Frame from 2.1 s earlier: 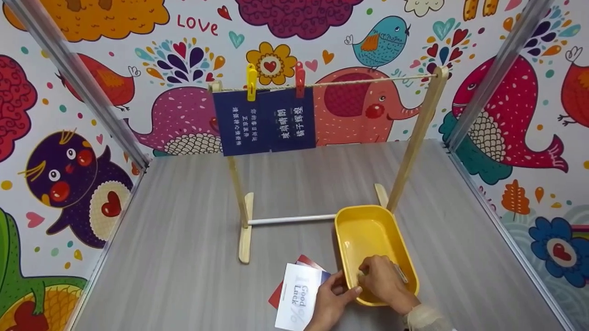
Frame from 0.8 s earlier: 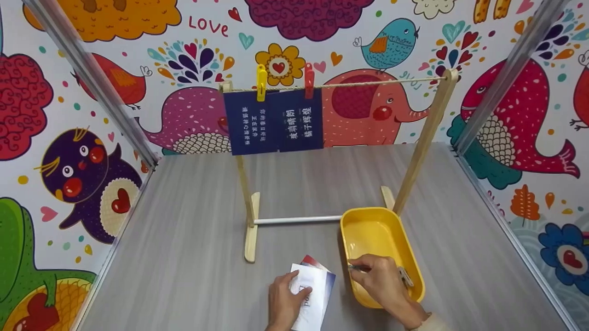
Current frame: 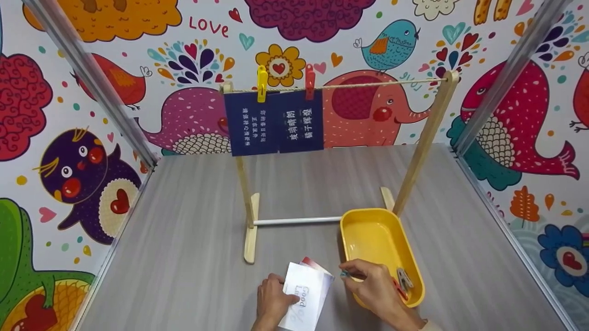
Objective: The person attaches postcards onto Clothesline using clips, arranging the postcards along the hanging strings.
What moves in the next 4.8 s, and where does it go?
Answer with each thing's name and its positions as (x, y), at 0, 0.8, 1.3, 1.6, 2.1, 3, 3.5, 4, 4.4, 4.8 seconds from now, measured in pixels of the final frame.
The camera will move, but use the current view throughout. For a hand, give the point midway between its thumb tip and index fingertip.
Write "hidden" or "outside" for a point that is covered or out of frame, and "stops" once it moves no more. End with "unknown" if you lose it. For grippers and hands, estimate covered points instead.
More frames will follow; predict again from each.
white Good Luck postcard: (302, 297) (299, 296) (307, 266) (318, 239) (325, 181) (340, 128) (334, 126) (338, 125) stops
light blue clothespin: (346, 274) (346, 269) (348, 243) (348, 223) (363, 166) (357, 76) (354, 75) (354, 82) stops
left hand: (290, 294) (290, 295) (300, 268) (310, 241) (316, 187) (332, 135) (326, 133) (329, 130) (328, 131) (326, 136)
right hand: (340, 278) (339, 275) (341, 250) (345, 225) (364, 165) (365, 66) (358, 65) (354, 72) (352, 73) (356, 76)

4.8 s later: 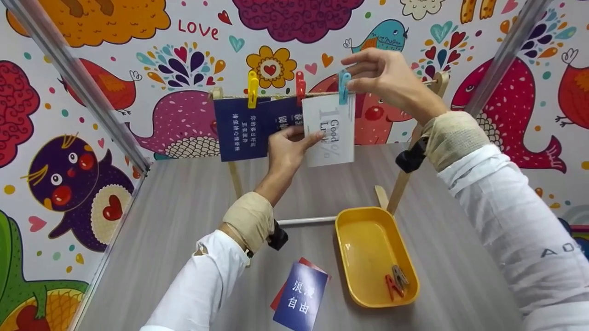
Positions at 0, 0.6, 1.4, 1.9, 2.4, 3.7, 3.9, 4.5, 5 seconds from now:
left hand: (318, 137) (314, 145) (326, 192) (341, 227) (349, 249) (353, 274) (352, 277) (353, 282) (354, 283)
right hand: (345, 77) (384, 85) (379, 172) (374, 212) (369, 252) (391, 290) (391, 290) (391, 291) (389, 299)

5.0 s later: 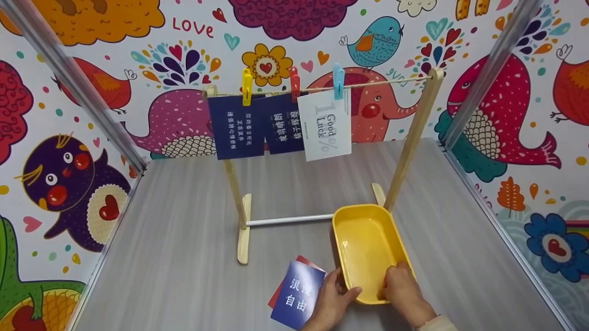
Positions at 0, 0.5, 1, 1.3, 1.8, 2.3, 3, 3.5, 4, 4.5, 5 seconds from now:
navy postcard with four large characters: (298, 294) (298, 294) (298, 294) (298, 294) (298, 294) (298, 294) (299, 297) (299, 296) (295, 295) (290, 289) (295, 274)
red clothespin: (385, 282) (374, 279) (372, 274) (372, 271) (370, 270) (368, 265) (353, 268) (346, 276) (348, 276) (348, 275) (352, 262)
left hand: (351, 280) (352, 281) (352, 281) (352, 283) (350, 284) (337, 278) (293, 282) (290, 289) (284, 292) (284, 290) (289, 275)
right hand: (386, 296) (385, 292) (380, 288) (377, 284) (373, 282) (369, 270) (360, 273) (352, 281) (355, 282) (356, 281) (360, 267)

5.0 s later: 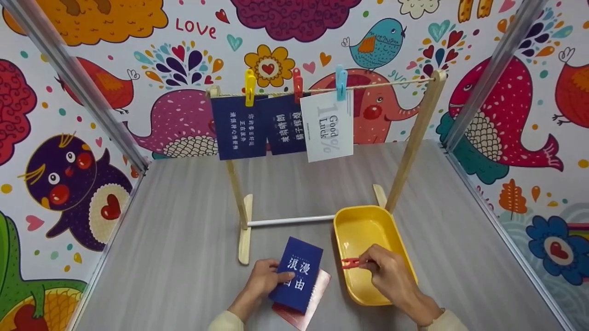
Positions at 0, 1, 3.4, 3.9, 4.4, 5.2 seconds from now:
navy postcard with four large characters: (296, 275) (335, 203) (366, 124) (367, 124) stops
red clothespin: (353, 263) (383, 184) (386, 83) (386, 87) (386, 87) (387, 81)
left hand: (290, 276) (325, 211) (355, 134) (356, 134) (356, 138) (353, 148)
right hand: (361, 269) (403, 191) (388, 73) (386, 82) stops

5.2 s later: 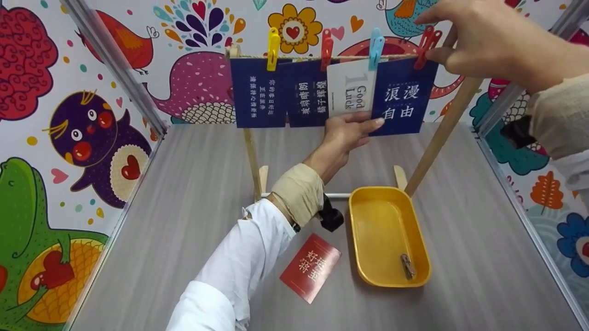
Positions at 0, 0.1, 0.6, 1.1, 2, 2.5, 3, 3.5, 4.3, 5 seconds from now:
left hand: (378, 123) (377, 123) (353, 136) (335, 153) (328, 202) (340, 222) (348, 238) (354, 250) (357, 256) (360, 259)
right hand: (428, 44) (429, 42) (444, 61) (438, 139) (426, 202) (411, 231) (404, 246) (406, 256) (407, 275) (401, 268)

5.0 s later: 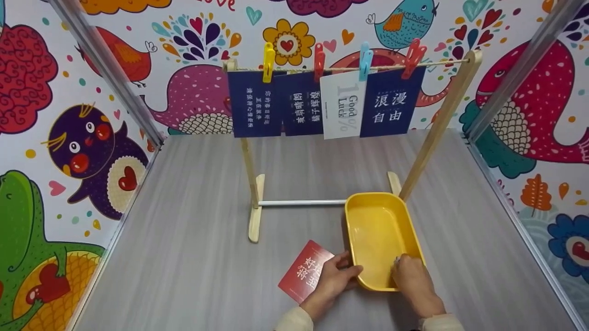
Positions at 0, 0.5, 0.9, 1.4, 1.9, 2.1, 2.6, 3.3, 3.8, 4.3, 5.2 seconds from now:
red postcard: (306, 271) (306, 271) (306, 271) (306, 271) (306, 271) (306, 271) (306, 271) (313, 274) (311, 277) (304, 276) (335, 228)
gray clothespin: (397, 263) (395, 258) (389, 260) (384, 260) (382, 263) (382, 263) (384, 263) (381, 262) (377, 263) (378, 260) (402, 203)
left hand: (357, 264) (358, 264) (358, 264) (358, 264) (358, 265) (358, 266) (345, 265) (309, 274) (301, 278) (294, 278) (324, 235)
right hand: (397, 272) (397, 268) (394, 265) (389, 265) (390, 273) (391, 273) (392, 272) (392, 273) (389, 273) (391, 270) (422, 209)

